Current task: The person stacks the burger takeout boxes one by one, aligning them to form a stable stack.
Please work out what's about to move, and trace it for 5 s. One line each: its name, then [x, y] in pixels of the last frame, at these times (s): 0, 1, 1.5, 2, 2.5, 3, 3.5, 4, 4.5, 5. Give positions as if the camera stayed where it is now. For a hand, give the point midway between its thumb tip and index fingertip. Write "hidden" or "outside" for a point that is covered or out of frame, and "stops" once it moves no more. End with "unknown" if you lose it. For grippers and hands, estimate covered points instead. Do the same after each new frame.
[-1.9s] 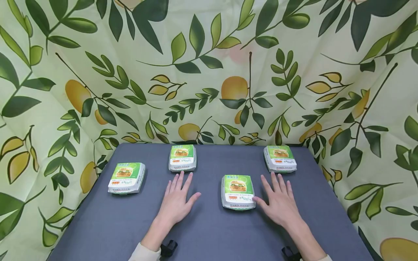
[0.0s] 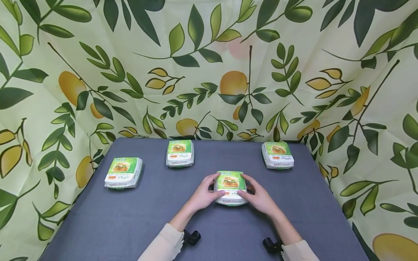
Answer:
green and white burger box: [231, 188] [216, 191] [215, 193] stops
left hand: [225, 184] [210, 188] [209, 188] [210, 192] stops
right hand: [242, 184] [226, 187] [226, 189] [226, 189] [227, 189] [240, 182] [261, 167] [283, 152] [291, 149] [289, 153]

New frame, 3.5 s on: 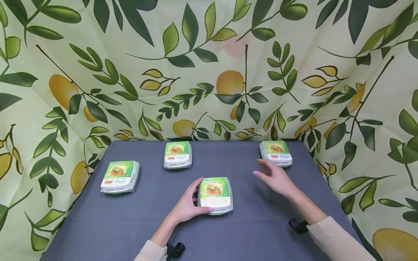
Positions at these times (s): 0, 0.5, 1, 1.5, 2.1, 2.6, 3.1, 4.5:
green and white burger box: [276, 153] [276, 153] [275, 154] [275, 154] [275, 154] [275, 152] [272, 152] [257, 162]
right hand: [259, 167] [282, 151] [289, 147] [287, 151] [287, 153] [288, 152] [286, 152] [273, 163]

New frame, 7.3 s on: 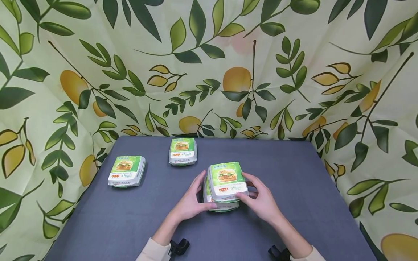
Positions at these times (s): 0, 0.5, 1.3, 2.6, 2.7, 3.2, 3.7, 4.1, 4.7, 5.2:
left hand: [212, 188] [213, 185] [214, 185] [212, 184] [212, 184] [212, 184] [202, 178] [186, 162] [177, 151] [178, 149]

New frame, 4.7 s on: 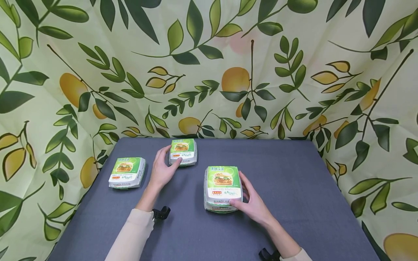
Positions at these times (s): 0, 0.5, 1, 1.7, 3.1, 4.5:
green and white burger box: [183, 152] [183, 152] [183, 152] [183, 151] [186, 146] [201, 153]
left hand: [177, 152] [177, 150] [176, 153] [177, 154] [179, 148] [194, 156]

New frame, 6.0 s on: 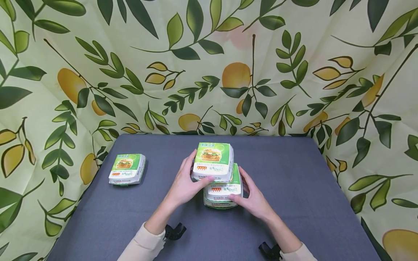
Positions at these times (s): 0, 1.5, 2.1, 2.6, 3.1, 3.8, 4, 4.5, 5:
green and white burger box: [223, 185] [221, 194] stops
green and white burger box: [213, 162] [220, 165] [221, 167] stops
left hand: [206, 164] [212, 168] [210, 169] [211, 171] [210, 172] [210, 172] [207, 172] [192, 167] [168, 163]
right hand: [237, 182] [240, 172] stops

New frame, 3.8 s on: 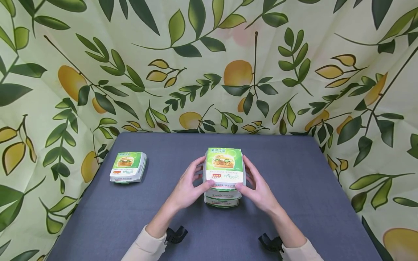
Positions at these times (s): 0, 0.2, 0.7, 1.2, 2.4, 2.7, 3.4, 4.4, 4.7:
green and white burger box: [128, 167] [128, 167] [128, 167] [128, 167] [129, 167] [129, 167] [130, 166] [151, 160] [158, 158]
left hand: [211, 170] [209, 170] [193, 166] [169, 161] [123, 161] [121, 166] [123, 169] [145, 162] [152, 161]

